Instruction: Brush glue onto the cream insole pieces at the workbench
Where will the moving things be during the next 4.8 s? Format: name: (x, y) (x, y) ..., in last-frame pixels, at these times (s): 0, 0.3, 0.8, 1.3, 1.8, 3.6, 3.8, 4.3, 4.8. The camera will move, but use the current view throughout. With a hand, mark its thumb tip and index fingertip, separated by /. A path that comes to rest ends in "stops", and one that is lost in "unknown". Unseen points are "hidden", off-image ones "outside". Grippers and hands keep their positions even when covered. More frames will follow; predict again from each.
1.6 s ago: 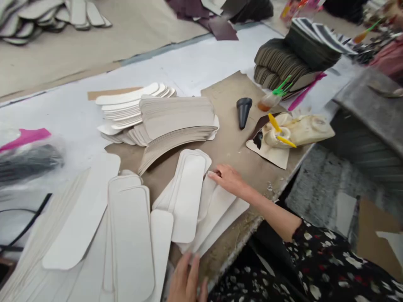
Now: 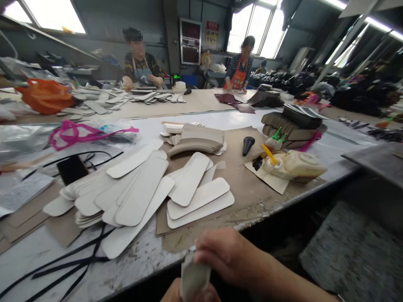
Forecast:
bundle of translucent fabric strips: (195, 277) (174, 272) (143, 264) (149, 292) (152, 257) outside hidden hidden hidden
loose translucent fabric strip: (214, 170) (213, 173) (209, 173) (172, 295) (179, 264) hidden hidden hidden hidden
pair of long cream insole pieces: (200, 203) (200, 203) (200, 203) (200, 203) (201, 205) (75, 260) (40, 268) outside outside
stack of cream insole pieces: (190, 178) (190, 178) (190, 178) (190, 178) (190, 178) (190, 178) (190, 178) (190, 178) (188, 187)
right hand: (199, 239)/(203, 246) (217, 172)/(221, 181) (201, 175)/(202, 177) outside (218, 183)/(222, 185) (96, 218)/(109, 214) (53, 239)/(56, 230) (202, 174)/(200, 178) (196, 158)/(203, 157)

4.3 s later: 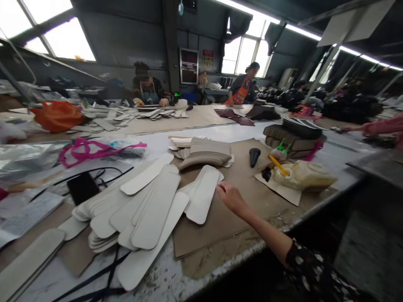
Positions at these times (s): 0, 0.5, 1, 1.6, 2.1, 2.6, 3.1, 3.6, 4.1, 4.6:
bundle of translucent fabric strips: hidden hidden (182, 227) (202, 242) (185, 256) (168, 271) (163, 277) (165, 285) (171, 280) (167, 280)
stack of cream insole pieces: (203, 194) (200, 199) (220, 203) (234, 221) (223, 227) (211, 233) (208, 234) (212, 239) (211, 239) (215, 238)
small bunch of cream insole pieces: (156, 208) (156, 208) (156, 208) (156, 208) (157, 214) (157, 231) (156, 244) (174, 226) (195, 221) (210, 219)
right hand: (217, 188)/(215, 191) (207, 171)/(213, 169) (248, 183)/(246, 181) (258, 203)/(255, 208) (174, 202)/(158, 179) (176, 215)/(170, 209) (175, 232)/(163, 220) (199, 212)/(196, 208) (208, 214)/(212, 216) (239, 225)/(231, 206)

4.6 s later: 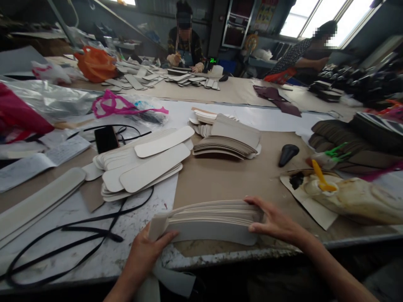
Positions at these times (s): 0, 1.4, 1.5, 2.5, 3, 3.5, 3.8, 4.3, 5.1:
bundle of translucent fabric strips: (156, 247) hidden hidden hidden hidden (179, 213) (180, 243) (180, 248) (174, 252)
stack of cream insole pieces: (213, 226) (218, 217) (223, 217) (230, 216) stops
yellow glue brush: (327, 186) (327, 186) (327, 186) (375, 189) (368, 195) (394, 234) (247, 226) (239, 221) (251, 248)
single cream insole piece: hidden (217, 220) (223, 217) (228, 214) stops
right hand: (244, 228)/(240, 202) (256, 205)/(256, 196) (274, 199)/(272, 197) (364, 183)/(357, 189) (363, 192)/(359, 194) (371, 219)/(375, 224) (241, 223)/(239, 223) (232, 214)/(235, 217) (245, 243)/(238, 250)

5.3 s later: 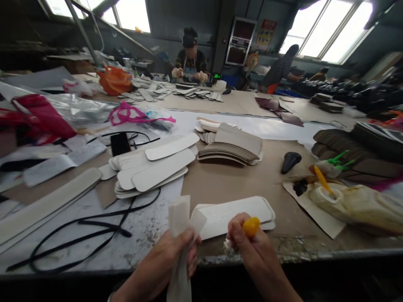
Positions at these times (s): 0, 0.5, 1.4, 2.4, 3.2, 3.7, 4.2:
bundle of translucent fabric strips: (180, 243) (192, 276) (207, 282) (182, 239) (188, 236) (186, 224) (185, 217)
yellow glue brush: (244, 232) (263, 262) (260, 290) (213, 212) (212, 212) (278, 205) (266, 202)
single translucent fabric strip: (196, 222) (225, 255) (234, 295) (206, 220) (257, 250) (231, 218) (226, 219)
left hand: (195, 227)/(198, 243) (216, 293)/(206, 300) (236, 281)/(234, 298) (194, 220)/(194, 232) (203, 219)/(196, 226) (205, 221)/(194, 232) (205, 221)/(191, 231)
right hand: (234, 225)/(230, 235) (242, 235)/(243, 243) (241, 284)/(243, 298) (210, 215)/(216, 220) (212, 217)/(216, 220) (271, 209)/(272, 215) (263, 207)/(264, 209)

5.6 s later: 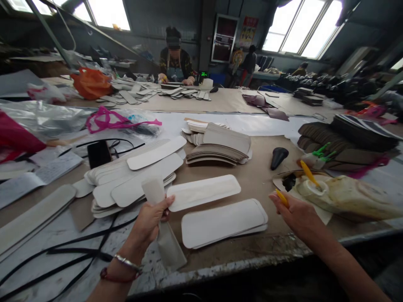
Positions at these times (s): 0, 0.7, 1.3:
bundle of translucent fabric strips: (161, 218) (169, 248) (174, 247)
yellow glue brush: (283, 199) (226, 222) (249, 223)
left hand: (178, 197)/(170, 202) (188, 231)/(183, 240) (190, 233)/(185, 246)
right hand: (272, 195)/(275, 206) (223, 212)/(224, 217) (240, 212)/(241, 218)

